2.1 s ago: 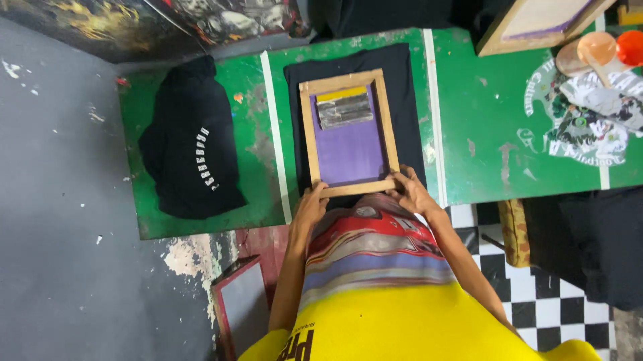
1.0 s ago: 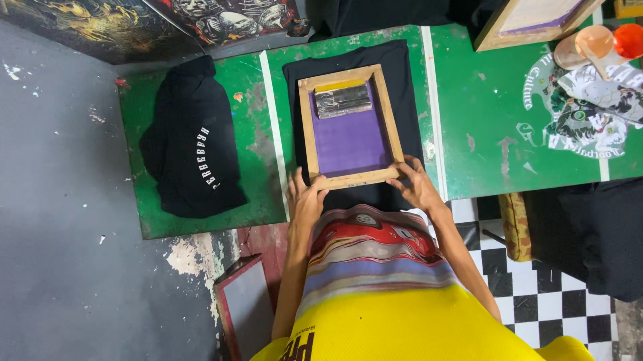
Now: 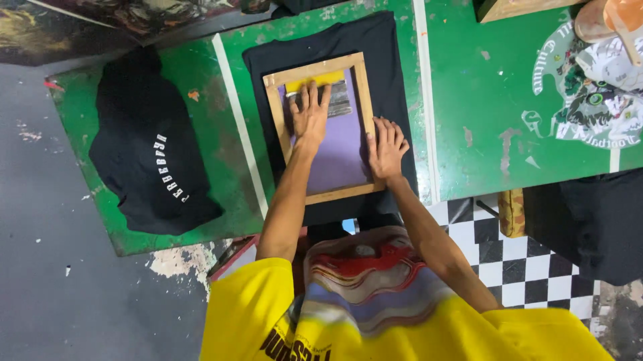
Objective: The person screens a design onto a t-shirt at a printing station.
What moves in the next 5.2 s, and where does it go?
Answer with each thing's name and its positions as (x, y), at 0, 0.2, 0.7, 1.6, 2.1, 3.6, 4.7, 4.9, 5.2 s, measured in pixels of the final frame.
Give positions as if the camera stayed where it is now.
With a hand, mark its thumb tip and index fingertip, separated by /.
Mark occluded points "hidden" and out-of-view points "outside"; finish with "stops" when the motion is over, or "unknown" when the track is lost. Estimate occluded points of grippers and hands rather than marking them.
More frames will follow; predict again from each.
squeegee with yellow blade: (318, 95) (319, 90) (329, 102) (325, 97) (337, 160) (327, 123) (337, 174) (327, 170) (314, 102)
left hand: (316, 119)/(326, 85) (323, 115)/(324, 80) (338, 129)/(337, 93) (331, 119)/(335, 84) (342, 171)/(348, 153) (334, 141)/(338, 110) (343, 194)/(347, 163) (342, 182)/(344, 156) (322, 121)/(326, 89)

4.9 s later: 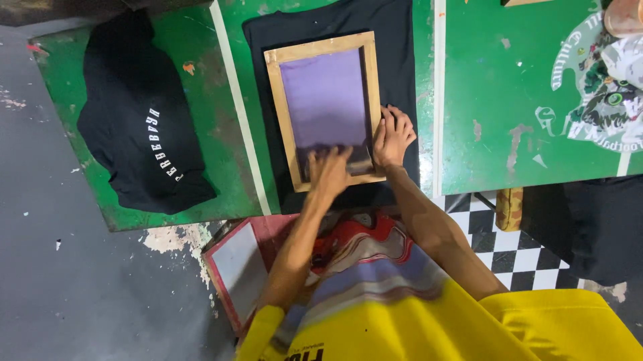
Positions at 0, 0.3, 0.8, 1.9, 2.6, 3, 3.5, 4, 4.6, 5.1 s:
small wooden screen frame with purple mesh: (325, 111) (325, 112) (324, 112) (329, 149) (338, 211) (337, 216) (329, 174) (318, 142) (361, 141) (567, 157)
squeegee with yellow blade: (332, 161) (323, 87) (324, 79) (324, 94) (324, 94) (324, 94) (324, 94) (324, 94) (346, 104) (535, 123)
left hand: (345, 173)/(349, 146) (328, 107)/(335, 72) (327, 95)/(335, 63) (308, 184)/(308, 170) (308, 198)/(304, 180) (306, 200)/(302, 181) (304, 193)/(305, 181) (294, 169)/(280, 146) (303, 141)/(296, 135) (420, 155)/(407, 148)
right hand: (384, 122)/(382, 107) (384, 126)/(383, 111) (386, 124)/(386, 110) (374, 179)/(376, 162) (380, 190)/(388, 171) (382, 189)/(388, 171) (373, 191)/(377, 176) (365, 158)/(383, 139) (383, 145)/(402, 116) (499, 156)/(516, 139)

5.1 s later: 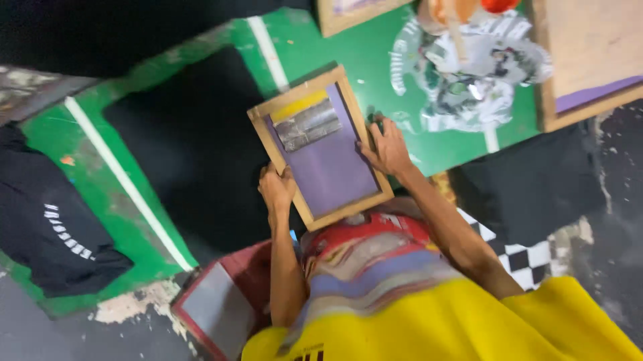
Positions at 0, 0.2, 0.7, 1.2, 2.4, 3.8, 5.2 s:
small wooden screen frame with purple mesh: (321, 148) (353, 132) (357, 121) (273, 108) stops
squeegee with yellow blade: (305, 120) (344, 101) (347, 92) (250, 67) stops
plain black t-shirt: (196, 155) (196, 155) (196, 155) (196, 155) (258, 182) (426, 191) (426, 191)
left hand: (288, 168)/(276, 165) (321, 150)/(308, 146) (330, 139)/(319, 139) (256, 179)/(241, 172) (146, 201)/(145, 196) (505, 238)/(507, 225) outside
right hand: (360, 146)/(369, 125) (396, 128)/(408, 107) (402, 117)/(413, 99) (319, 161)/(330, 144) (348, 184)/(348, 185) (513, 272)/(510, 265) (170, 337)/(171, 325)

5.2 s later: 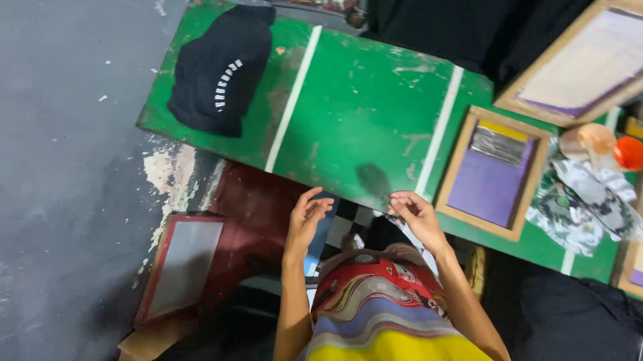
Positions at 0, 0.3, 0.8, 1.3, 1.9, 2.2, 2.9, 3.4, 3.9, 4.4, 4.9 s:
black t-shirt with white lettering: (221, 72) (221, 72) (221, 72) (255, 98) (315, 125) (357, 162) (359, 172) (359, 154) (359, 140) (348, 121) (347, 119)
left hand: (323, 204)/(321, 190) (274, 160)/(270, 147) (225, 106)/(225, 102) (241, 106)/(242, 106) (284, 128)/(278, 117) (316, 146)/(319, 139) (320, 108)/(322, 97) (330, 46)/(330, 42) (336, 68)/(337, 71) (334, 39)/(337, 20) (328, 42)/(324, 44)
right hand: (394, 202)/(390, 198) (340, 152)/(338, 149) (257, 99)/(257, 94) (254, 94)/(251, 84) (287, 127)/(308, 113) (313, 140)/(327, 159) (327, 109)/(327, 109) (343, 87)/(345, 93) (339, 81)/(340, 76) (349, 68)/(350, 79) (333, 62)/(342, 51)

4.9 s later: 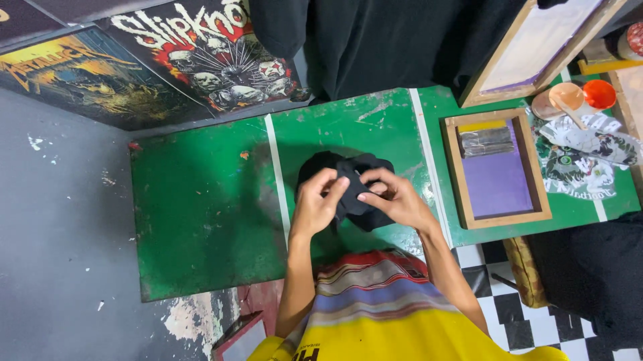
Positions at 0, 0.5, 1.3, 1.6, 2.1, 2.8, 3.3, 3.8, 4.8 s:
black t-shirt with white lettering: (352, 191) (353, 188) (360, 205) (372, 211) (403, 200) (398, 210) (369, 208) (353, 209) (372, 199)
left hand: (347, 183)/(341, 184) (359, 200)/(349, 164) (352, 190)/(338, 164) (371, 210)/(369, 203) (404, 177)/(395, 157) (390, 213)/(384, 205) (363, 215)/(351, 199) (339, 211)/(334, 217) (382, 222)/(370, 224)
right hand: (362, 198)/(362, 182) (365, 200)/(367, 199) (381, 212)/(373, 203) (381, 211)/(371, 201) (419, 211)/(415, 215) (408, 211)/(396, 198) (369, 227)/(365, 183) (358, 204)/(355, 184) (393, 175)/(403, 151)

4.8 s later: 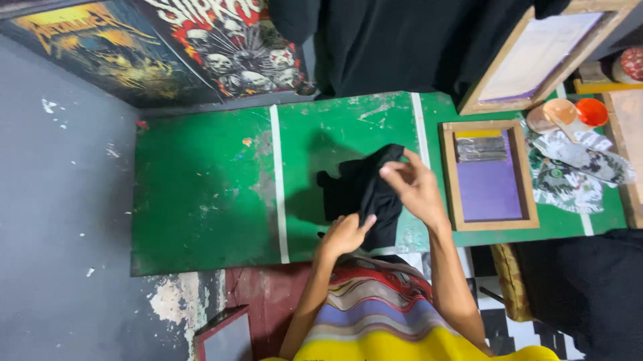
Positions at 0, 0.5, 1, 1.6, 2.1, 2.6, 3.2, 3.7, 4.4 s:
black t-shirt with white lettering: (364, 196) (369, 205) (366, 183) (351, 184) (351, 186) (354, 179) (366, 180) (377, 178) (386, 189)
left hand: (373, 220)/(361, 221) (361, 200)/(391, 209) (323, 185)/(330, 183) (311, 180)/(318, 173) (321, 199)/(328, 203) (321, 195)/(324, 187) (331, 197)/(317, 181) (349, 210)/(354, 200) (362, 204)/(361, 201)
right hand: (385, 172)/(397, 151) (393, 218)/(384, 225) (367, 187)/(369, 184) (349, 202)/(360, 207) (326, 206)/(333, 197) (347, 197)/(357, 184) (411, 194)/(426, 182) (408, 203)/(404, 196) (385, 206)/(378, 193)

